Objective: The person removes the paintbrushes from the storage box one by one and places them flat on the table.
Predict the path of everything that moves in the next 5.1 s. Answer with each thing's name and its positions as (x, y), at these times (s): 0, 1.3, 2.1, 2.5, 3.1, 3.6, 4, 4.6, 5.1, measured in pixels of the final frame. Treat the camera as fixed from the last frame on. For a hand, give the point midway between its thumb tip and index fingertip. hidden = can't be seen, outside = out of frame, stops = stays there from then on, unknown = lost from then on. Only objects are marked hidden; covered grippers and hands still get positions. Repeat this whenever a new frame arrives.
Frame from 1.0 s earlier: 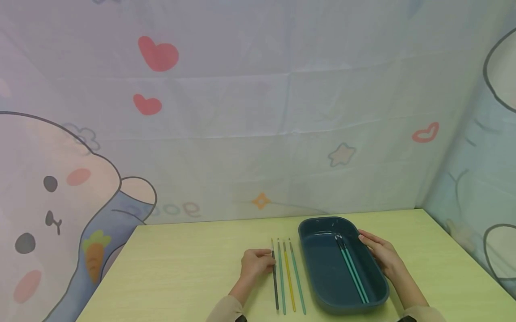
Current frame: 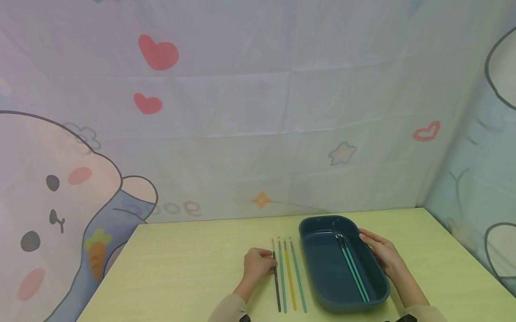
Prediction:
left hand: (272, 251) (273, 238) (293, 229) (302, 226) (317, 227) (326, 229) (331, 228) (336, 231) (338, 234)

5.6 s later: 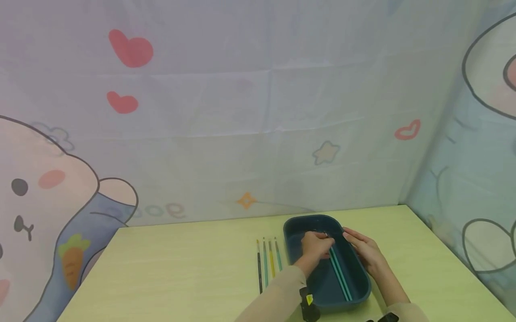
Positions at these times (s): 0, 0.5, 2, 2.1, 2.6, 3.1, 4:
teal paintbrush: (335, 267) (335, 267) hidden (331, 269) (328, 268) (324, 264) (314, 257)

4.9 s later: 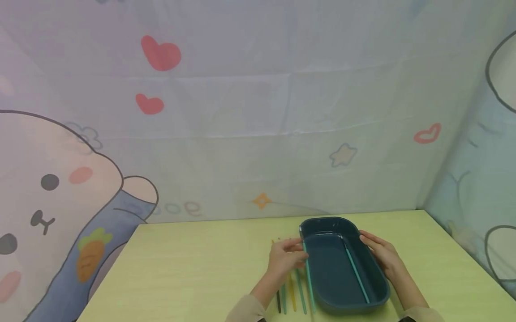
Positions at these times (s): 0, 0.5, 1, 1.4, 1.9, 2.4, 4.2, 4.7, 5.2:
teal paintbrush: hidden (291, 271) (279, 274) (276, 276) (271, 277) stops

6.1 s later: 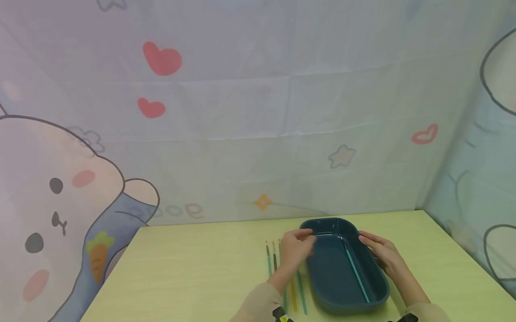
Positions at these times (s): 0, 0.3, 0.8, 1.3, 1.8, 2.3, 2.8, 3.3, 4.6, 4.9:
left hand: (309, 230) (319, 232) (327, 232) (336, 236) (341, 236) (345, 239) (345, 243) (345, 250) stops

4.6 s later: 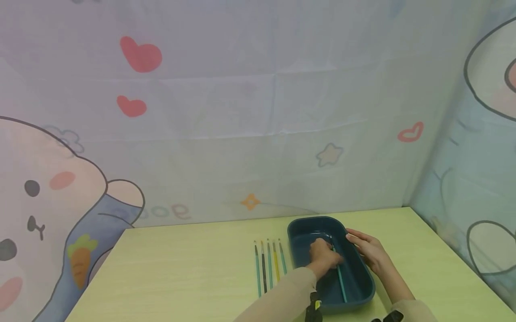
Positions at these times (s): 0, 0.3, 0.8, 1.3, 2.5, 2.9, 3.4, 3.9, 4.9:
teal paintbrush: (339, 269) (338, 269) (335, 264) (328, 256) (304, 256) (295, 259) (284, 264) (276, 271) (257, 280)
left hand: (330, 250) (329, 247) (327, 241) (318, 233) (298, 233) (289, 236) (279, 241) (270, 247) (254, 256)

